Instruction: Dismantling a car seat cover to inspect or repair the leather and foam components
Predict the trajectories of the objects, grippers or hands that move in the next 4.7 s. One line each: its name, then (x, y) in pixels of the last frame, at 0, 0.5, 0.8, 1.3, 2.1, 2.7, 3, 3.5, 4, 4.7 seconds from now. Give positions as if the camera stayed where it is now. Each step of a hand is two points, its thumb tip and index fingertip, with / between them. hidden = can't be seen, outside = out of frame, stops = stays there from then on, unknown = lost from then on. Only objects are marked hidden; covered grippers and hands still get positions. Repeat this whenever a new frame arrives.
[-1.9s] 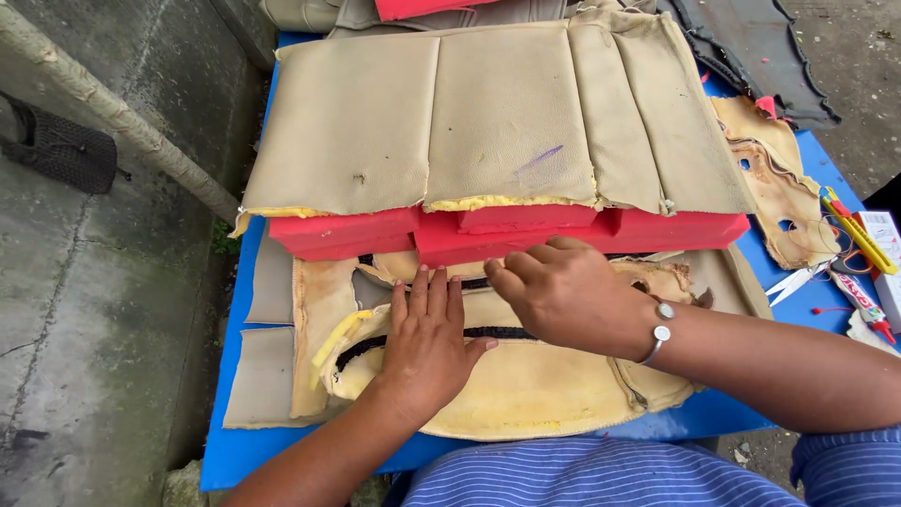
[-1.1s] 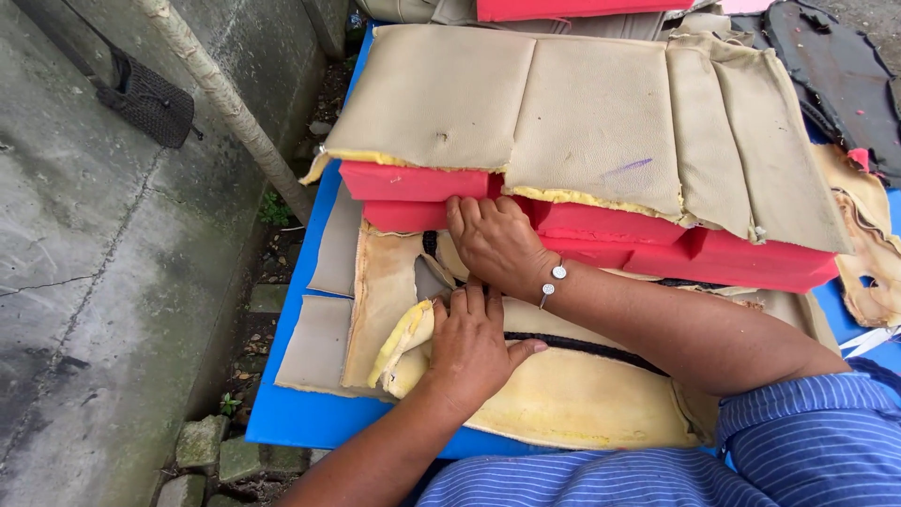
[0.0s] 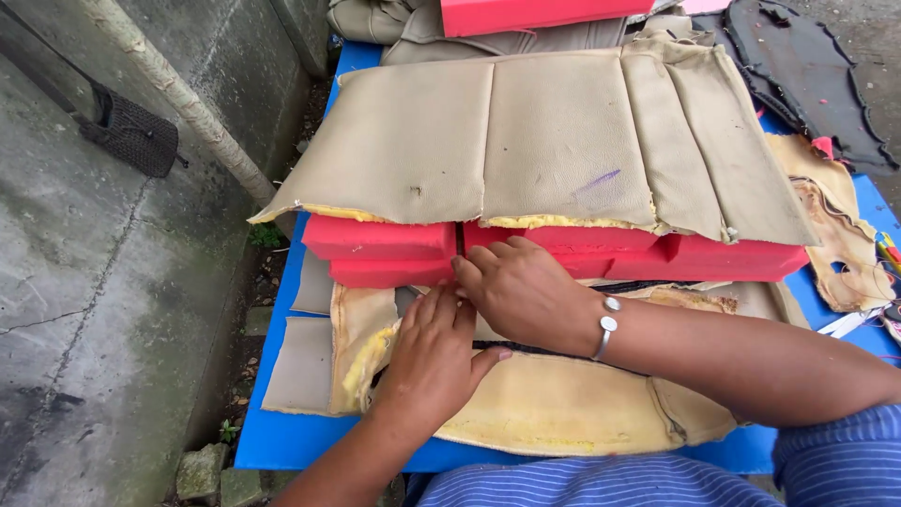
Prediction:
beige stitched leather seat panel: (543, 138) (550, 124) (546, 123) (542, 110) (551, 113) (557, 113) (521, 88) (508, 95) (548, 116) (517, 141)
stack of red foam blocks: (566, 249) (547, 237) (538, 234) (510, 221) (543, 224) (519, 225) (556, 214) (556, 216) (557, 234) (513, 254)
curved foam-backed cover piece with black strip: (549, 387) (543, 369) stops
cream cover panel with black-trimmed edge: (619, 287) (525, 297) stops
left hand: (508, 353)/(469, 297) (424, 268)/(420, 227) (425, 249)/(418, 216) (445, 230)/(445, 231) (462, 267)/(460, 221) (678, 179)/(680, 186) (697, 34)/(701, 27) (707, 12)/(711, 16) (699, 155)/(687, 163) (629, 224)/(662, 208)
right hand: (469, 289)/(468, 277) (580, 229)/(576, 186) (568, 228)/(561, 201) (533, 222)/(524, 223) (608, 225)/(589, 185) (754, 242)/(789, 192) (730, 237)/(751, 178) (706, 220)/(711, 189) (718, 186)/(740, 156) (697, 468)/(660, 367)

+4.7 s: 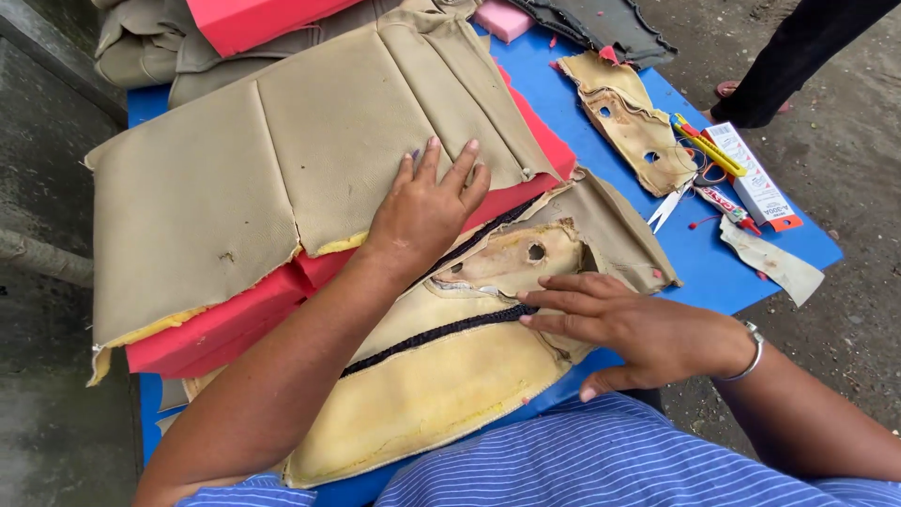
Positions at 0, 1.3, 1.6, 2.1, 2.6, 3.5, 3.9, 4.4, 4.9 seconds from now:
beige stitched leather seat panel: (321, 152) (331, 119) stops
curved foam-backed cover piece with black strip: (443, 352) (451, 339) (461, 338) (447, 350) (400, 315) (404, 233) (392, 231) (383, 252) (380, 295)
left hand: (460, 195)/(482, 170) (442, 281)/(443, 283) (445, 379)/(433, 350) (354, 474)/(383, 448) (308, 375)/(303, 374) (277, 176)/(281, 194) (309, 190)/(281, 152) (427, 291)/(452, 245) (428, 368)/(424, 342)
right hand: (577, 400)/(521, 322) (543, 373)/(492, 306) (543, 390)/(502, 357) (517, 431)/(477, 393) (474, 236)/(477, 236) (449, 140)/(445, 135) (412, 173)/(416, 124) (428, 202)/(422, 164) (441, 260)/(394, 209)

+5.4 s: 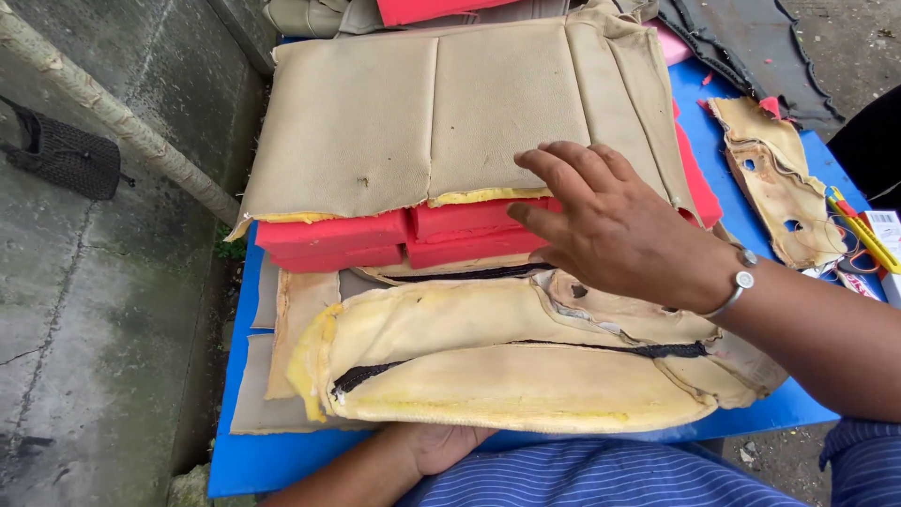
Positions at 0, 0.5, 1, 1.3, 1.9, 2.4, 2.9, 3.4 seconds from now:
beige stitched leather seat panel: (486, 118) (478, 111) (486, 115) (486, 115) (477, 69) (478, 82) (478, 76) (482, 66)
stack of red foam blocks: (476, 232) (476, 232) (482, 226) (484, 227) (479, 170) (484, 189) (488, 182) (490, 174)
curved foam-backed cover piece with black strip: (528, 359) (515, 357) (512, 372) (519, 372) (530, 348) (531, 333) (515, 335) (516, 337)
cream cover panel with black-trimmed edge: (472, 272) (472, 272) (464, 281) (462, 276) (464, 236) (469, 252) (477, 242) (472, 236)
left hand: (494, 391)/(524, 360) (520, 441)/(547, 436) outside/(546, 471) (455, 408)/(485, 375) (454, 346)/(433, 299) (478, 327)/(444, 271) (418, 383)/(384, 294) (422, 359)/(371, 294)
right hand: (541, 247)/(519, 209) (496, 199)/(467, 188) (514, 276)/(504, 277) (505, 274)/(503, 277) (506, 236)/(510, 228) (509, 249)/(507, 245) (510, 241)/(522, 236) (512, 224)/(526, 227)

